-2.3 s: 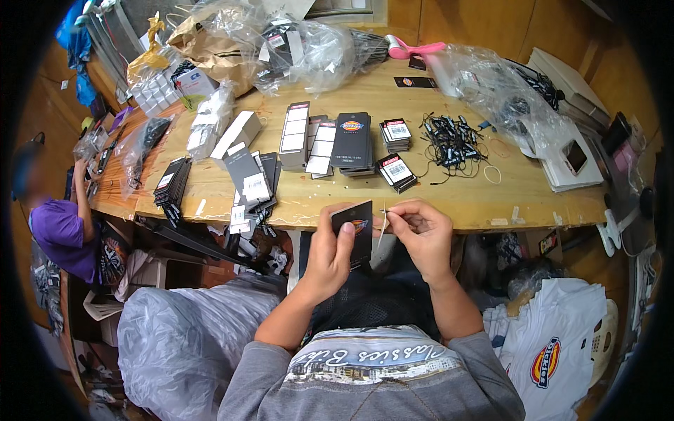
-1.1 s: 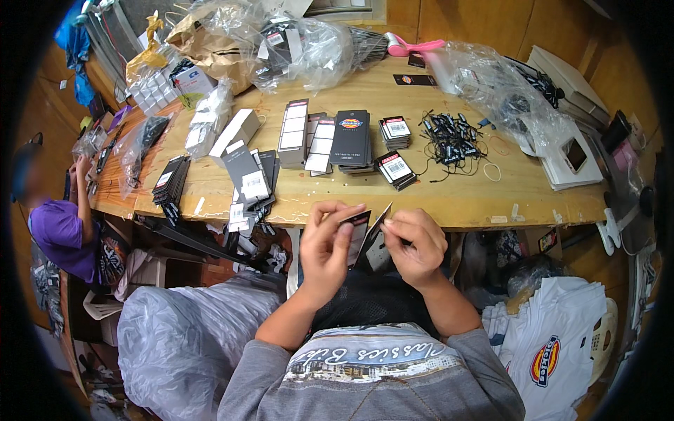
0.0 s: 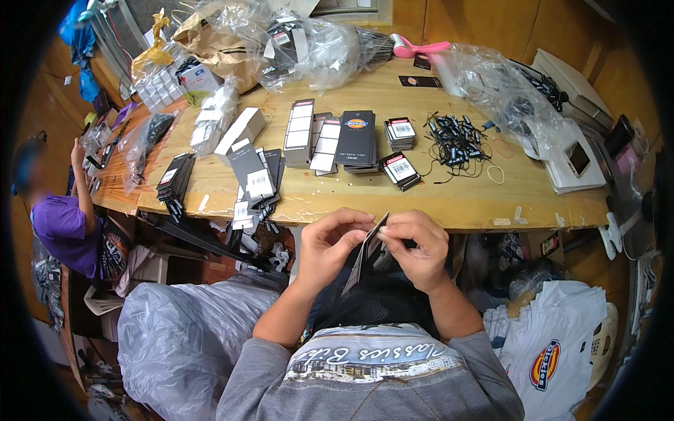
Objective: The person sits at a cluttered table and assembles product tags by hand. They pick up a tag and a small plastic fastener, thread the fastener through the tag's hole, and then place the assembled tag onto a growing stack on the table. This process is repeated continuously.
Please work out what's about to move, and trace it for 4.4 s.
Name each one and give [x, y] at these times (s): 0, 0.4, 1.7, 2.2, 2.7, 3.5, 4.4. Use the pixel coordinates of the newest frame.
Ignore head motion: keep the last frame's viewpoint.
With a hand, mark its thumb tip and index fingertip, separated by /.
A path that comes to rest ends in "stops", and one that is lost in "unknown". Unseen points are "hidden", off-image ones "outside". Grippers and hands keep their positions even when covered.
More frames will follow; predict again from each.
black tag set with string fastener: [364, 250] [348, 252] [381, 253] [382, 256] [372, 266] [256, 178] [263, 168]
left hand: [367, 233]/[368, 221] [339, 229]/[336, 221] [378, 240]/[368, 226] [392, 246]/[383, 221] [368, 272]/[372, 244] [256, 158]/[258, 146] [270, 186]/[249, 156]
right hand: [382, 235]/[392, 231] [390, 244]/[391, 233] [401, 232]/[398, 229] [400, 236]/[398, 237] [420, 228]/[416, 223] [285, 248]/[278, 238] [283, 219]/[273, 199]

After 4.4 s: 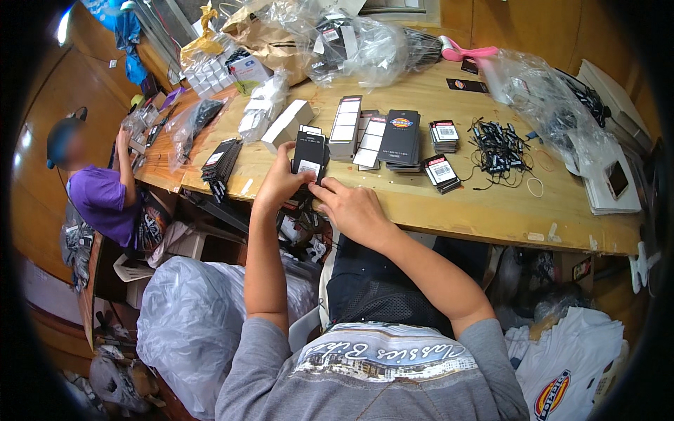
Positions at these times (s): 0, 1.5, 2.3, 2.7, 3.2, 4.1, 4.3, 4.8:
bundle of black tags with strings: [307, 164] [271, 162] [251, 158] [238, 164] [240, 169] [282, 186] [295, 195] [270, 196]
left hand: [314, 175]/[296, 145] [287, 170]/[282, 147] [276, 170]/[259, 142] [263, 174]/[236, 148] [268, 178]/[238, 146] [267, 196]/[246, 184] [303, 197]/[268, 121] [320, 198]/[320, 169]
right hand: [323, 208]/[315, 188] [323, 195]/[327, 179] [331, 194]/[331, 179] [346, 216]/[347, 212] [325, 223]/[318, 227] [276, 87]/[276, 90] [287, 113]/[300, 111] [287, 95]/[294, 95]

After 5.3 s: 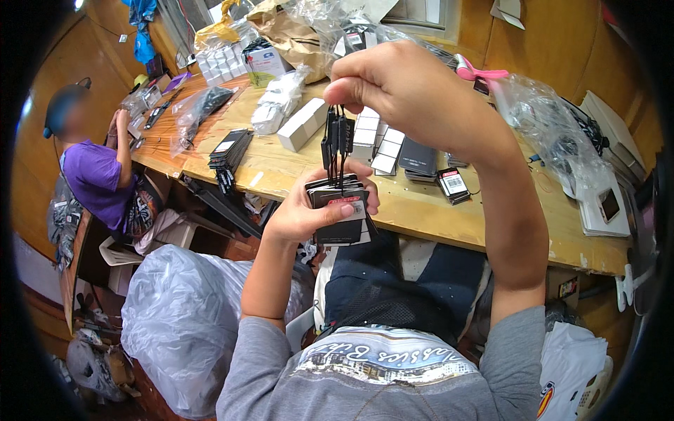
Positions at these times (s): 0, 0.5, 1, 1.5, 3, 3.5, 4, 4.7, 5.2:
bundle of black tags with strings: [339, 208] [318, 163] [337, 181] [339, 184] [211, 125] [225, 150] [225, 145] [206, 136] [144, 151]
left hand: [353, 212]/[364, 173] [317, 180]/[313, 156] [331, 189]/[330, 172] [334, 187]/[335, 164] [206, 123]/[205, 122] [223, 136]/[214, 139] [236, 139]/[213, 145] [208, 131]/[206, 136] [139, 147]/[152, 144]
right hand: [338, 92]/[338, 92] [414, 155]/[423, 164] [404, 203]/[417, 199] [348, 189]/[349, 171] [355, 191]/[366, 156] [355, 195]/[361, 164] [354, 196]/[359, 166] [353, 198]/[359, 167] [349, 201]/[353, 170]

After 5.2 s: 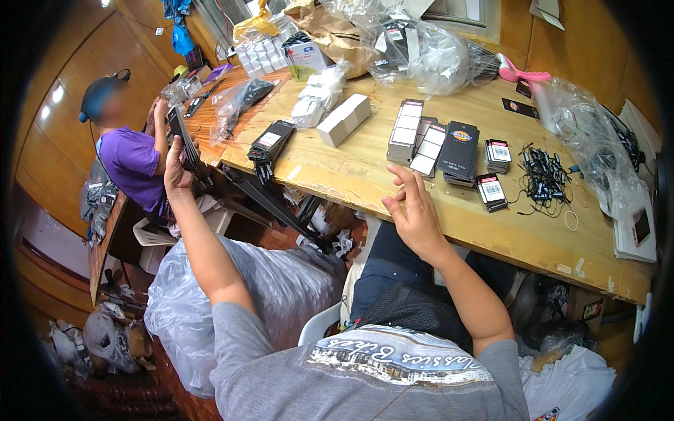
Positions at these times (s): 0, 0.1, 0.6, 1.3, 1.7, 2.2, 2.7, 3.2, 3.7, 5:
bundle of black tags with strings: [183, 139] [200, 127] [276, 127] hidden hidden hidden hidden hidden hidden hidden
thick stack of black tags with strings: [271, 142] [271, 142] [271, 142] [286, 134] [280, 136] [261, 121] [319, 167] [343, 197] [338, 212] [332, 201]
left hand: [178, 135]/[191, 132] [198, 122]/[204, 121] [284, 126]/[271, 131] [292, 141]/[272, 137] [287, 148]/[263, 128] [255, 113]/[263, 116] [345, 166]/[325, 157] [350, 205]/[367, 171] [333, 187]/[319, 134] [323, 212]/[337, 208]
right hand: [386, 200]/[392, 169] [386, 200]/[393, 169] [388, 202]/[394, 171] [387, 203]/[393, 171] [382, 208]/[385, 175] [366, 199]/[373, 167] [345, 204]/[351, 164] [370, 208]/[349, 210] [366, 209]/[348, 220] [323, 242]/[354, 199]

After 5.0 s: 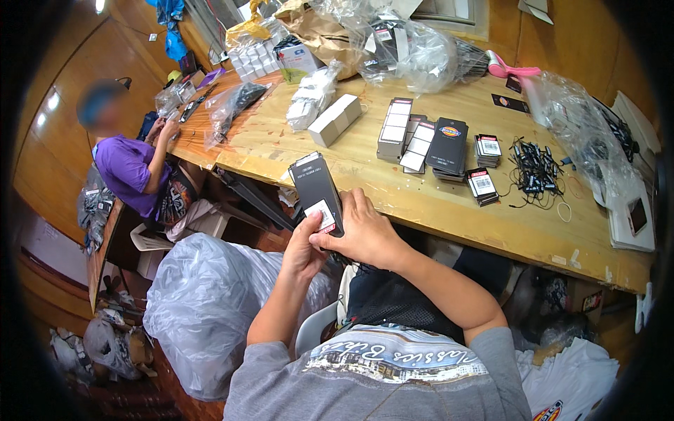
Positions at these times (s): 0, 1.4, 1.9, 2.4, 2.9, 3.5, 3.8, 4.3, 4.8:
thick stack of black tags with strings: [318, 196] [271, 143] [270, 143] [271, 142] [269, 141] [268, 142] [271, 137] stops
left hand: [315, 211]/[329, 207] [275, 131]/[265, 128] [275, 148]/[265, 131] [277, 149]/[256, 126] [282, 144]/[251, 121] [278, 145]/[261, 136] [278, 150]/[259, 140] [280, 154]/[261, 112] [278, 154]/[240, 123]
right hand: [316, 240]/[346, 198] [356, 222]/[371, 168] [360, 222]/[373, 170] [362, 220]/[375, 171] [383, 222]/[396, 244] [384, 226]/[379, 244] stops

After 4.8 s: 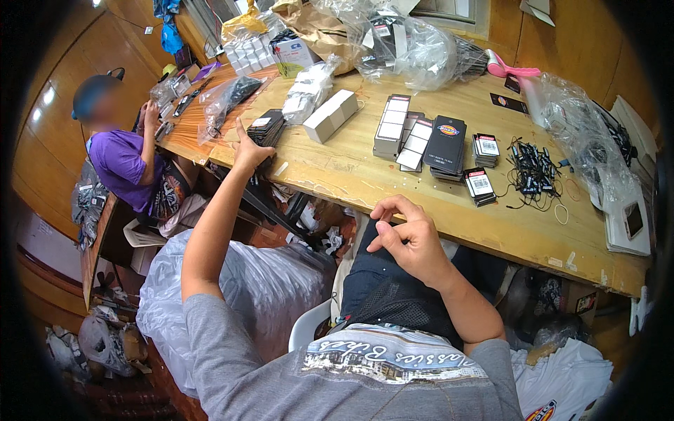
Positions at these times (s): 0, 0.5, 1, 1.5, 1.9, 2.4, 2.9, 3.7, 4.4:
long white label tag: [393, 117] [393, 117] [393, 117] [393, 117] [393, 117] [393, 117] [393, 117] [393, 117] [393, 97]
left hand: [272, 149]/[234, 118] [262, 157]/[241, 118] [404, 277]/[444, 276] [393, 293]/[427, 246] [435, 329]/[469, 290] [444, 318]/[457, 304] [429, 331]/[450, 318] [397, 113]/[393, 84] [391, 79]/[383, 66]
right hand: [381, 231]/[374, 244] [380, 240]/[378, 245] [381, 348]/[357, 280] [443, 291]/[414, 257] [445, 304]/[420, 308] [452, 295]/[417, 304] [389, 342]/[397, 300] [452, 144]/[463, 109] [451, 119]/[456, 107]

